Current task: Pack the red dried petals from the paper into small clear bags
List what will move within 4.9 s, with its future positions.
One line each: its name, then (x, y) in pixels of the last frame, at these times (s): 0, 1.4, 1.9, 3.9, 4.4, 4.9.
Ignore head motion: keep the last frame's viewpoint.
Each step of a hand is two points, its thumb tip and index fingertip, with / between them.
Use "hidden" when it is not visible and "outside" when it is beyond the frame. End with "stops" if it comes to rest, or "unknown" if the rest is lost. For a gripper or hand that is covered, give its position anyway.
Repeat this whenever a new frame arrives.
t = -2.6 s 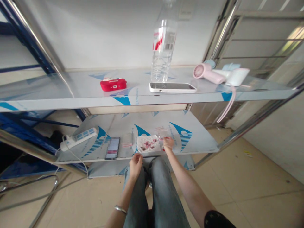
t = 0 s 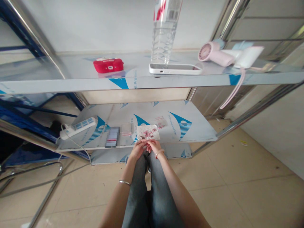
small clear zip bag: (145, 145) (144, 144) (143, 145) hidden (153, 129) (159, 132)
left hand: (147, 143)/(147, 142) (144, 143)/(146, 145) (143, 144)/(144, 143) (143, 127)/(146, 126) (141, 131)/(141, 128) (136, 131)/(138, 129)

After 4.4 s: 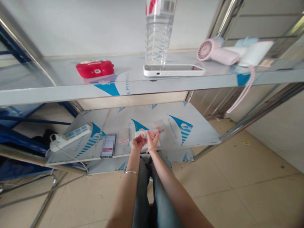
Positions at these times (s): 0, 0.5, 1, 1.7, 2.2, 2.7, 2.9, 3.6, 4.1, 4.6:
small clear zip bag: (152, 135) (158, 138) (158, 138) (158, 139) (157, 139) (148, 141) (146, 141) (144, 140) (147, 130) (147, 133)
left hand: (139, 137)/(140, 134) (134, 137)/(136, 136) (134, 136)/(134, 136) (131, 135)/(135, 133) (132, 132)/(137, 131) (147, 136)/(147, 136) (144, 135)/(144, 134) (139, 132)/(140, 132) (143, 133)/(143, 133) (146, 136)/(145, 137)
right hand: (148, 131)/(156, 128) (157, 131)/(160, 132) (158, 132)/(160, 133) (158, 133)/(157, 132) (157, 132)/(154, 133) (149, 134)/(144, 137) (146, 137)/(143, 137) (144, 144)/(144, 145) (149, 137)/(149, 138) (151, 136)/(151, 137)

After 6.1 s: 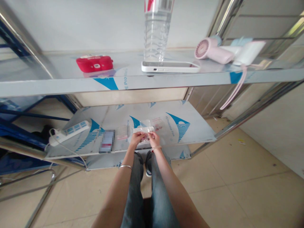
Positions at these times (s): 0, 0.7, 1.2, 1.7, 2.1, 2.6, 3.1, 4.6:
small clear zip bag: (145, 127) (145, 127) (144, 129) (140, 127) (121, 132) (120, 134) (122, 132) (122, 132)
small clear zip bag: (158, 124) (158, 124) (158, 124) (158, 124) (158, 124) (158, 124) (158, 124) (161, 130)
left hand: (146, 134)/(146, 136) (146, 133)/(146, 135) (146, 133)/(146, 134) (139, 132)/(139, 133) (123, 134)/(123, 133) (119, 138)/(117, 136) (126, 136)/(127, 133) (138, 134)/(139, 132)
right hand: (148, 132)/(149, 134) (148, 132)/(148, 133) (146, 132)/(147, 133) (145, 131)/(143, 133) (139, 134)/(137, 133) (143, 133)/(141, 132) (156, 130)/(156, 126) (159, 133)/(162, 130)

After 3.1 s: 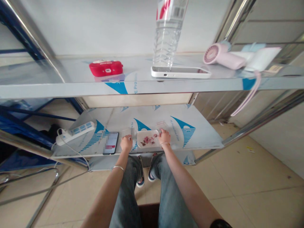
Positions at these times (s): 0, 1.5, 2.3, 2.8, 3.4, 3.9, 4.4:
small clear zip bag: (162, 127) (166, 135) (150, 139) stops
left hand: (130, 138)/(131, 136) (142, 137)/(143, 135) (147, 134)/(148, 133) (144, 133)/(145, 132) (149, 136)/(151, 133) stops
right hand: (160, 134)/(160, 130) (163, 137)/(166, 134) (154, 135)/(153, 135) (152, 134)/(153, 134) (150, 133)/(148, 135) stops

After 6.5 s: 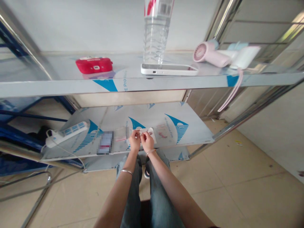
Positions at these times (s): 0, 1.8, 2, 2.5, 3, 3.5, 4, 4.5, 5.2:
small clear zip bag: (140, 135) (137, 134) (139, 134) (153, 134) (153, 135) (153, 135) (153, 136) (144, 139) (141, 136)
left hand: (139, 133)/(140, 133) (137, 135)/(139, 132) (137, 136)/(139, 132) (131, 137)/(132, 136) (128, 134)/(131, 134) stops
right hand: (142, 135)/(141, 137) (135, 140)/(140, 129) (136, 139)/(141, 129) (150, 131)/(157, 128) (151, 131)/(155, 129) (151, 132)/(156, 129) (152, 132)/(155, 130) (142, 136)/(139, 136) (144, 134)/(145, 135)

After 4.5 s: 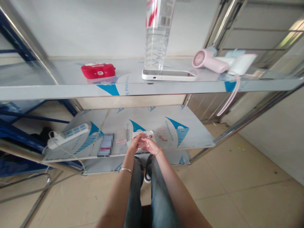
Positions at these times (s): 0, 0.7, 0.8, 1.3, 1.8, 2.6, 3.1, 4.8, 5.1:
right hand: (142, 139)/(139, 139) (145, 137)/(145, 138) (147, 135)/(147, 135) (146, 136)/(147, 140) (146, 136)/(146, 138) (145, 137)/(145, 138) (145, 137)/(145, 139) (142, 139)/(142, 142) unknown

